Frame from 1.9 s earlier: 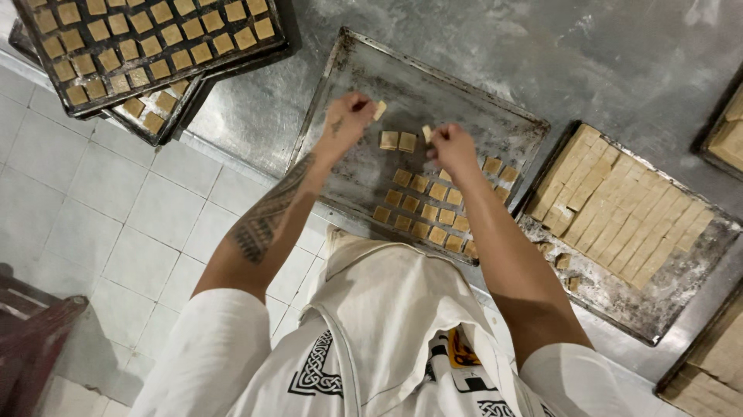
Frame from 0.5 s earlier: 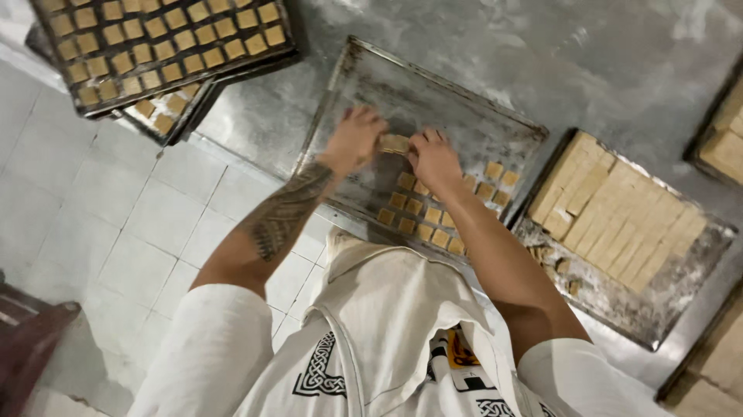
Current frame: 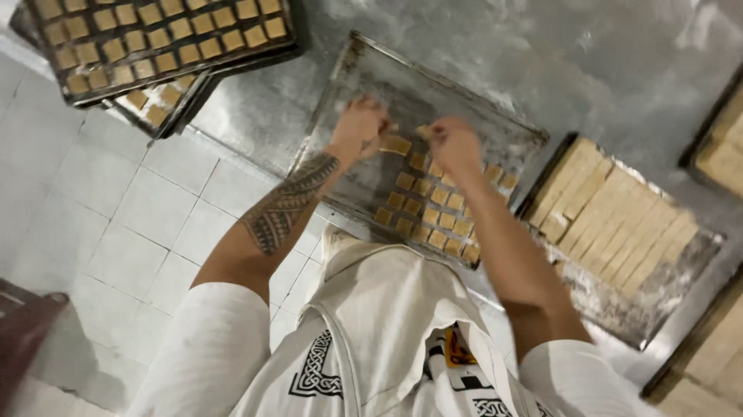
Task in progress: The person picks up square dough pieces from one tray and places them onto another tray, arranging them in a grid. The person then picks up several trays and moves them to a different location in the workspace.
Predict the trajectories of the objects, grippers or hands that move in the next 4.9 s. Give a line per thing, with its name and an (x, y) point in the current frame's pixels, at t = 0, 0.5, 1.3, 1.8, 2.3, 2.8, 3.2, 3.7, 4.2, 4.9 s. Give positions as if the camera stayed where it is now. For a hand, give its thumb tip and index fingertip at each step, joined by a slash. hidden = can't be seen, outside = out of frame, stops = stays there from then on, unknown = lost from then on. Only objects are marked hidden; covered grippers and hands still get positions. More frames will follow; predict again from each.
stack of rectangular dough pieces: hidden hidden hidden hidden hidden hidden hidden (660, 236) (647, 219) (658, 227)
square dough piece: (389, 144) (389, 144) (389, 144) (388, 145) (426, 142) stops
square dough piece: (403, 147) (403, 147) (403, 147) (405, 148) (442, 147) stops
left hand: (386, 129)/(385, 126) (451, 146)/(453, 141) (392, 131)/(393, 120) (386, 146)/(383, 136) (419, 134)/(426, 128) (415, 143)/(424, 123) (348, 163)/(354, 158) (468, 211)/(471, 195) (431, 234)/(427, 221) (431, 243)/(426, 229)
right hand: (434, 133)/(434, 126) (481, 164)/(487, 159) (438, 153)/(447, 141) (414, 147)/(415, 139) (453, 151)/(455, 137) (472, 160)/(485, 141) (595, 278)/(601, 277) (632, 276)/(637, 277) (654, 211)/(651, 218) (662, 208)/(658, 217)

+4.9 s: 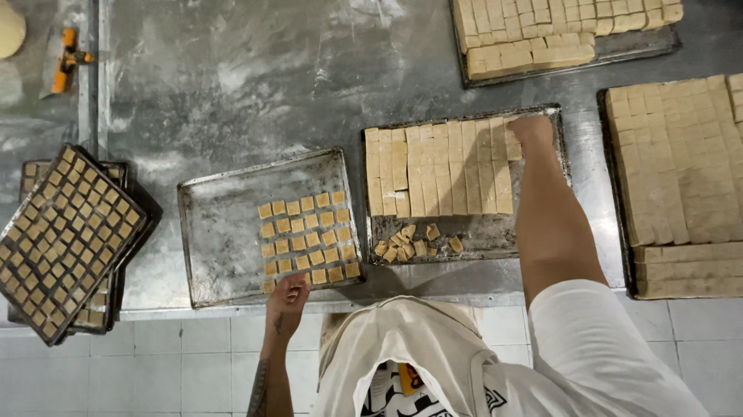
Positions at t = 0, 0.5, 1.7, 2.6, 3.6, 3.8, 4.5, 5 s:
stack of rectangular dough pieces: (514, 137) (515, 136) (545, 127) (304, 182) (295, 177) stops
left hand: (307, 284)/(303, 276) (312, 285)/(308, 277) (313, 288)/(310, 282) (270, 306)/(269, 299) (290, 268)/(293, 260) (312, 263)/(313, 254) (316, 288)/(313, 281) (318, 287)/(316, 280)
right hand: (508, 120)/(517, 127) (508, 125)/(518, 133) (548, 117)/(551, 114) (311, 184)/(310, 174) (543, 158)/(547, 158) (524, 145)/(527, 156) (508, 143)/(526, 141) (516, 141)/(524, 135)

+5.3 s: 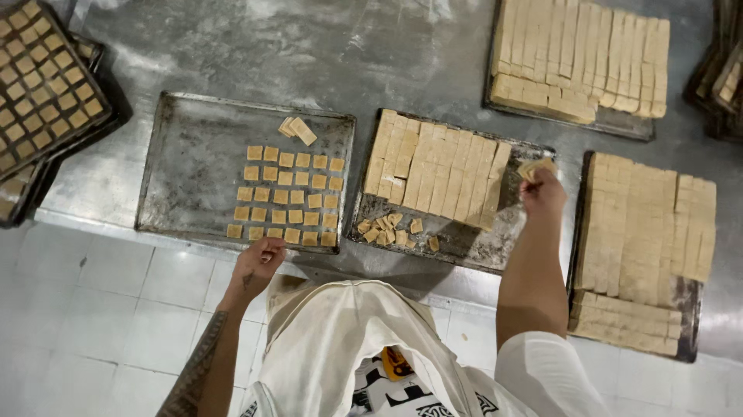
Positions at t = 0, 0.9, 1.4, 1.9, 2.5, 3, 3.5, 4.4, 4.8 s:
stack of square dough pieces: (534, 170) (206, 180) (187, 165) stops
square dough piece: hidden hidden hidden hidden (225, 174) (224, 226) (215, 226) stops
square dough piece: hidden hidden hidden hidden (201, 164) (201, 224) stops
left hand: (283, 250)/(282, 243) (180, 217)/(182, 211) (154, 196)/(152, 187) (205, 174)/(213, 148) (196, 159)/(193, 164) (199, 233)/(201, 221) (208, 218)/(206, 196) (206, 168)/(209, 165) (200, 152)/(197, 154)
right hand: (540, 169)/(542, 166) (231, 180)/(234, 175) (238, 155)/(237, 145) (236, 170)/(234, 154) (244, 171)/(245, 175) (237, 222)/(246, 216) (230, 210)/(237, 198) (223, 162)/(228, 158) (221, 158)/(225, 154)

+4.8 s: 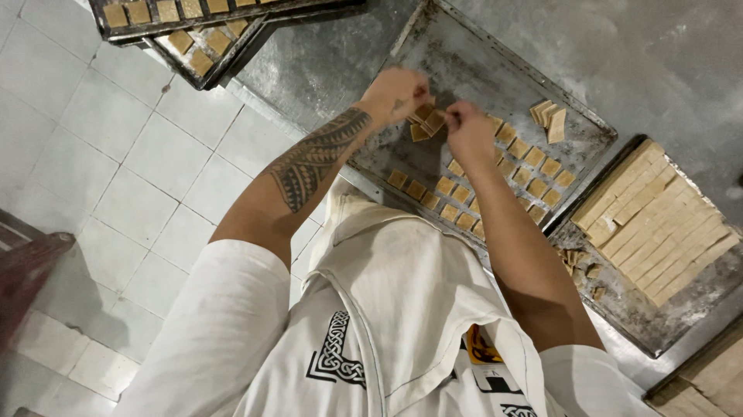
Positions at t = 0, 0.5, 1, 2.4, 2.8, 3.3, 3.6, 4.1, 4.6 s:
left hand: (432, 96)/(421, 93) (420, 161)/(420, 156) (405, 169)/(418, 150) (421, 102)/(421, 91) (417, 102)/(432, 85) (419, 139)/(436, 129) (412, 144)/(426, 126) (413, 151)/(428, 121) (401, 155)/(403, 134)
right hand: (446, 112)/(451, 107) (441, 165)/(444, 156) (433, 182)/(444, 160) (457, 130)/(463, 126) (445, 155)/(453, 143) (444, 164)/(456, 140) (440, 166)/(451, 146) (442, 162)/(453, 142) (445, 139)/(456, 129)

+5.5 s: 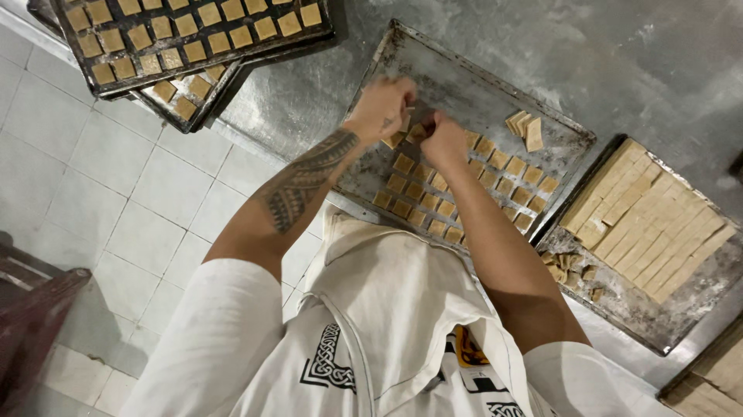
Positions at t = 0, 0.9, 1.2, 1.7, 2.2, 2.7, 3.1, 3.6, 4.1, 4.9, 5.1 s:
left hand: (400, 115)/(407, 97) (425, 136)/(435, 122) (407, 141)/(425, 122) (377, 105)/(384, 93) (384, 112)/(392, 89) (424, 115)/(437, 109) (417, 124)/(435, 105) (382, 138)/(389, 128) (368, 141)/(364, 142) (350, 171)/(354, 163) (337, 173)/(347, 159)
right hand: (419, 137)/(427, 124) (446, 154)/(447, 144) (444, 157)/(449, 139) (423, 134)/(430, 125) (410, 122)/(414, 112) (459, 130)/(460, 120) (451, 140)/(457, 115) (544, 144)/(557, 142) (534, 141)/(542, 135) (370, 184)/(364, 173) (372, 186)/(368, 167)

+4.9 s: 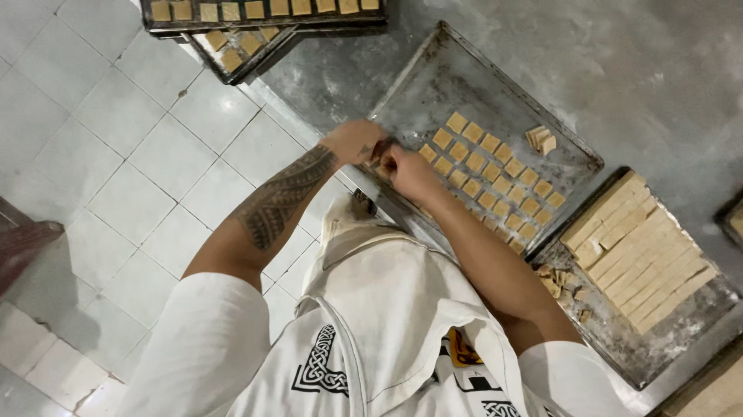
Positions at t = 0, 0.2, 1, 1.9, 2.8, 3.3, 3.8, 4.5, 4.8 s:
left hand: (374, 153)/(378, 146) (361, 151)/(373, 140) (433, 133)/(436, 129) (531, 141)/(538, 135) (534, 160)/(544, 141) (520, 129)/(527, 121) (522, 127)/(518, 121) (533, 132)/(536, 131) (559, 153)/(557, 140)
right hand: (390, 168)/(386, 157) (392, 170)/(392, 152) (547, 176)/(552, 173) (586, 154)/(588, 154) (563, 183)/(571, 166) (531, 153)/(536, 139) (536, 140)/(532, 142) (575, 166)/(574, 164) (580, 180)/(583, 154)

